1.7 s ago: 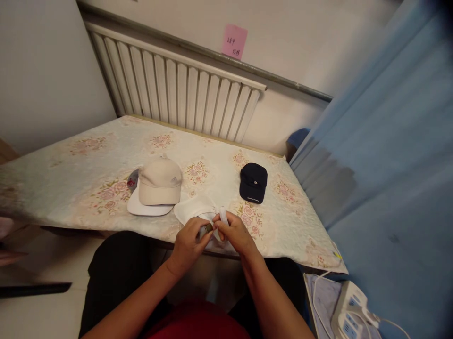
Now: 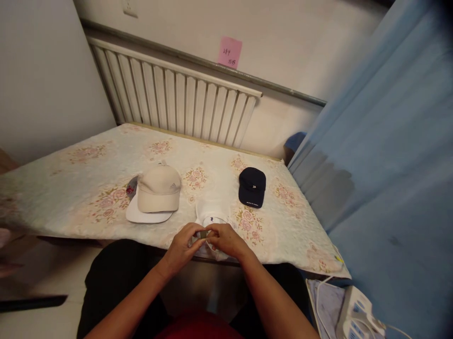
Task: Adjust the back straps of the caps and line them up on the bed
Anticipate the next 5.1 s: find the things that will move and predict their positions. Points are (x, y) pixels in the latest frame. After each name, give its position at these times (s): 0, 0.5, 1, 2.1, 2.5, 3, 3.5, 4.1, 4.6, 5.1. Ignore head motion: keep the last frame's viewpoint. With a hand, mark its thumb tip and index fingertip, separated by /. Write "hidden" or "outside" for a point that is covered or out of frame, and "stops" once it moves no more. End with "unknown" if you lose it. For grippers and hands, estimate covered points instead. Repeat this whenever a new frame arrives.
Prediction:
right hand: (211, 239)/(201, 235) (225, 225)/(222, 211) (230, 224)/(228, 221) (220, 233)/(219, 233) (220, 233)/(220, 233) (220, 233)/(219, 233) (216, 235)/(218, 235) (215, 236)/(216, 237) (216, 236)/(215, 237) (213, 238)/(212, 239)

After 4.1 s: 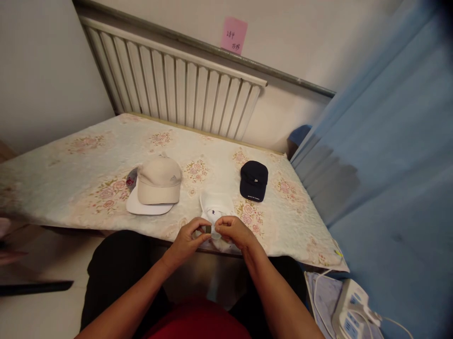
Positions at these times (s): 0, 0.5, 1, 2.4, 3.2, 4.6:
left hand: (210, 234)/(211, 227) (210, 233)/(211, 227) (211, 234)/(212, 227) (209, 227)/(214, 225) (210, 228)/(211, 226) (208, 221)/(202, 227)
right hand: (216, 229)/(217, 230) (217, 229)/(215, 230) (213, 231)/(213, 232) (227, 229)/(229, 235) (218, 237)/(217, 231) (235, 237)/(230, 228)

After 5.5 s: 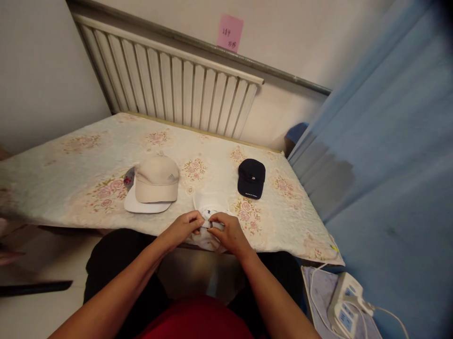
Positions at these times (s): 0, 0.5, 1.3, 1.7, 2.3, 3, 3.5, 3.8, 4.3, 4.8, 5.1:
left hand: (206, 220)/(200, 226) (201, 221)/(196, 228) (202, 227)/(198, 230) stops
right hand: (210, 230)/(208, 223) (214, 231)/(213, 226) (217, 233)/(215, 228) (217, 232)/(214, 228) (215, 235)/(213, 228) (227, 231)/(225, 232) (228, 231)/(226, 232) (228, 232)/(226, 233) (231, 225)/(226, 227) (232, 229)/(229, 228) (230, 229)/(226, 228)

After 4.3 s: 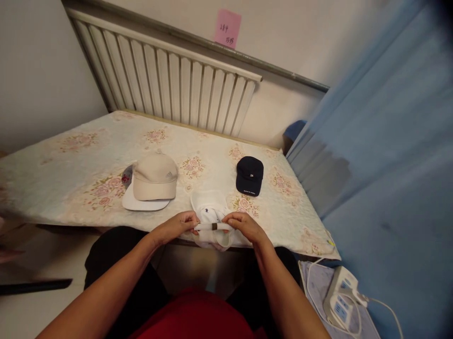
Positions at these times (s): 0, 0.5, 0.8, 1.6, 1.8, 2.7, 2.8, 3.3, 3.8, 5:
left hand: (199, 224)/(196, 226) (197, 223)/(192, 227) (197, 223)/(192, 227) (198, 229)/(194, 231) (198, 229)/(194, 231) (198, 228)/(194, 230) (197, 228)/(194, 230) (199, 230)/(195, 233) stops
right hand: (228, 222)/(223, 223) (230, 225)/(226, 224) (228, 225)/(224, 225) (211, 235)/(207, 236) (211, 236)/(207, 236) (212, 236)/(209, 231) (212, 236)/(210, 230) (213, 235)/(210, 229) (213, 236)/(211, 231) (211, 236)/(209, 237)

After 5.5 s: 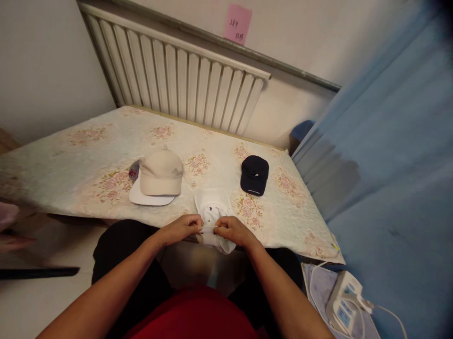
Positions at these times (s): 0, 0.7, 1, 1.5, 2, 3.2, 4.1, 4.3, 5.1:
white baseball cap: (214, 218) (213, 219) (214, 218) (214, 218) (213, 217) (218, 225) (226, 220) (229, 217) (239, 192)
left hand: (203, 228)/(198, 231) (204, 227)/(199, 230) (204, 228)/(200, 231) (201, 231)/(205, 223) (207, 229)/(210, 224) (209, 227)/(209, 229) (224, 221)/(221, 222) (224, 219)/(224, 220) (232, 182)/(234, 175)
right hand: (215, 231)/(216, 233) (213, 230)/(214, 234) (213, 229)/(216, 234) (214, 232)/(215, 234) (214, 233)/(208, 225) (230, 224)/(229, 226) (235, 220)/(235, 227) (237, 212)/(235, 217) (214, 228)/(208, 217)

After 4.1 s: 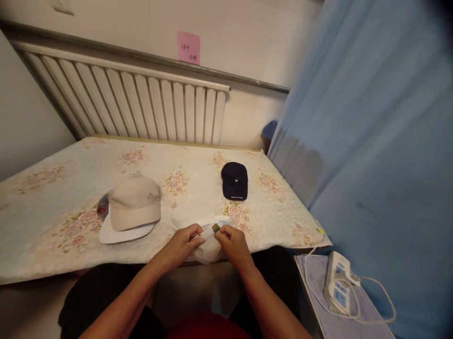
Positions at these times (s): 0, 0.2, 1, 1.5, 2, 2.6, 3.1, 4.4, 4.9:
white baseball cap: (207, 237) (209, 234) (213, 206) (193, 201) (195, 204) (195, 205) (194, 210) (200, 232) (201, 233)
left hand: (204, 240)/(202, 242) (204, 238)/(204, 239) (200, 200)/(202, 191) (196, 209)/(196, 204) (190, 213)/(193, 209) (194, 240)/(190, 250) (190, 229)/(191, 210) (194, 239)/(194, 239) (194, 240)/(194, 241)
right hand: (217, 235)/(217, 242) (216, 226)/(215, 232) (195, 251)/(186, 240) (198, 233)/(198, 219) (212, 215)/(208, 210) (216, 213)/(213, 211) (211, 214)/(206, 211) (198, 232)/(196, 225) (202, 235)/(198, 225)

